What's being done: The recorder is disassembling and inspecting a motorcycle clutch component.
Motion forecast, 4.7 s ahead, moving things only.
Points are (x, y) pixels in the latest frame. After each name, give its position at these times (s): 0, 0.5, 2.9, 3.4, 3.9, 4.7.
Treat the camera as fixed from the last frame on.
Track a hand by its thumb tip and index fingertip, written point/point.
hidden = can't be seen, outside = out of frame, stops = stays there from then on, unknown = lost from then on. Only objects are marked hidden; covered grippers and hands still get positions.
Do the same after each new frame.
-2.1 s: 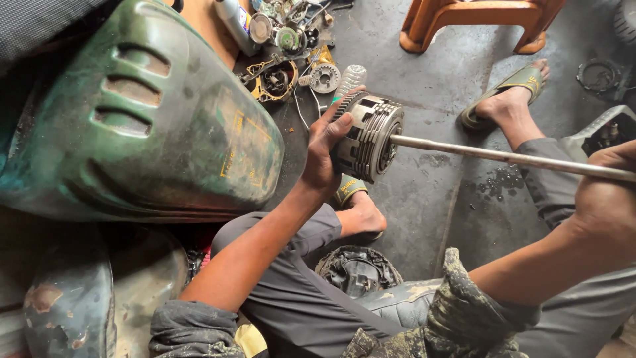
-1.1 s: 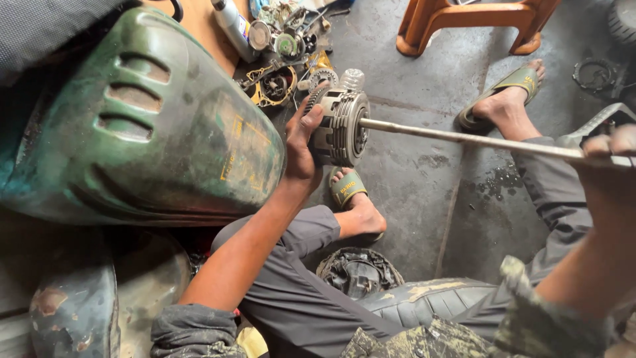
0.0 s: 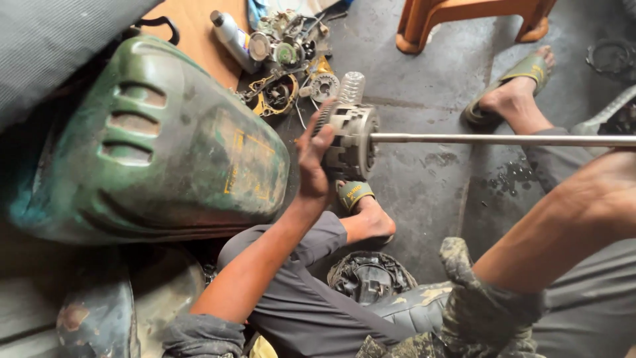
round metal clutch assembly: (348, 141) (347, 135) (343, 136) (331, 130) (322, 129) (316, 125)
long T-handle socket wrench: hidden hidden (494, 150) (478, 152) (460, 154) (469, 167)
left hand: (326, 128)/(335, 97) (314, 121)/(330, 94) (313, 119)/(329, 101) (297, 117)/(314, 104) (284, 113)/(304, 100) (280, 111)/(299, 100)

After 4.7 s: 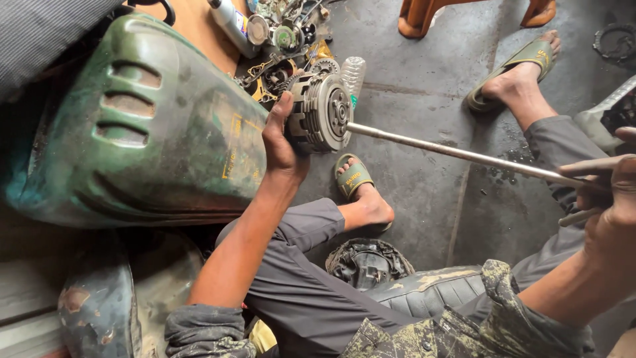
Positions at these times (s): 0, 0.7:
right hand: (634, 153)/(616, 142) (631, 159)/(605, 157)

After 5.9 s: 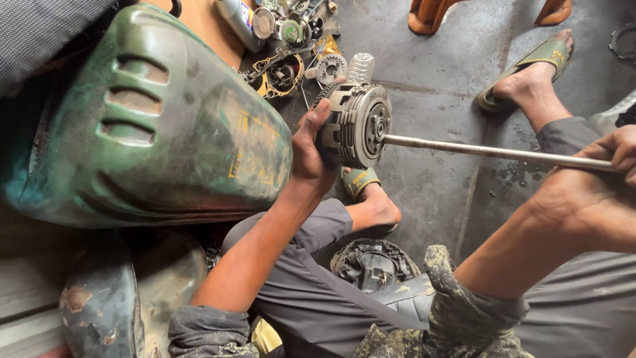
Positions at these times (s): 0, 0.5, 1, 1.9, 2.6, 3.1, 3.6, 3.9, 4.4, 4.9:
long T-handle socket wrench: hidden (504, 152) (523, 151) (520, 139) (513, 147) (510, 146) (509, 143) (507, 142) (514, 139) (513, 131)
left hand: (321, 103)/(342, 97) (316, 102)/(337, 84) (314, 101)/(336, 86) (328, 110)/(348, 102) (324, 109)/(345, 91) (326, 108)/(346, 92) (326, 108)/(344, 92) (325, 109)/(343, 87) (334, 118)/(348, 87) (332, 116)/(350, 83)

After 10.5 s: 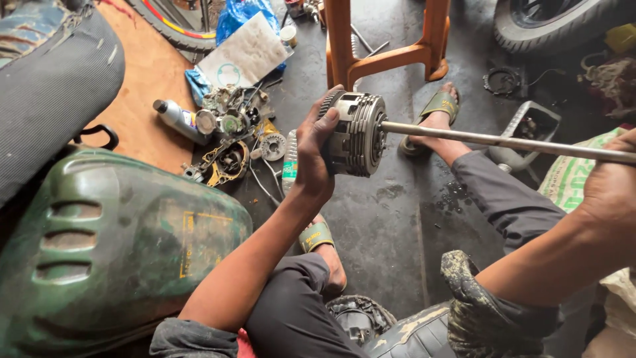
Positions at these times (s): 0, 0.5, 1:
round metal clutch assembly: (354, 133) (354, 124) (358, 121)
long T-handle socket wrench: hidden (522, 144) (533, 114)
left hand: (331, 111)/(341, 88) (333, 105)/(344, 79) (323, 99)/(345, 79)

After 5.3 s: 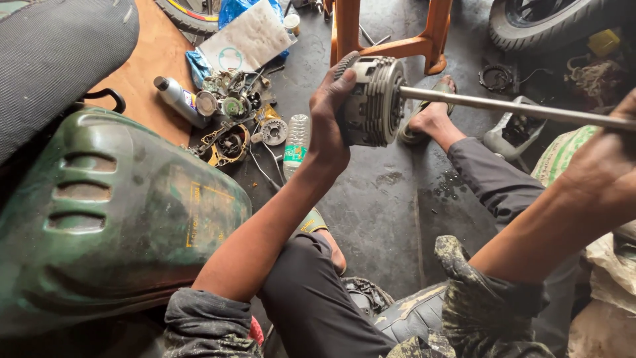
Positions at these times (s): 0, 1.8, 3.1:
round metal clutch assembly: (371, 100) (378, 215) (374, 203)
long T-handle socket wrench: (522, 108) hidden (400, 187)
left hand: (347, 73)/(361, 54) (348, 224)/(352, 203) (350, 211)/(359, 198)

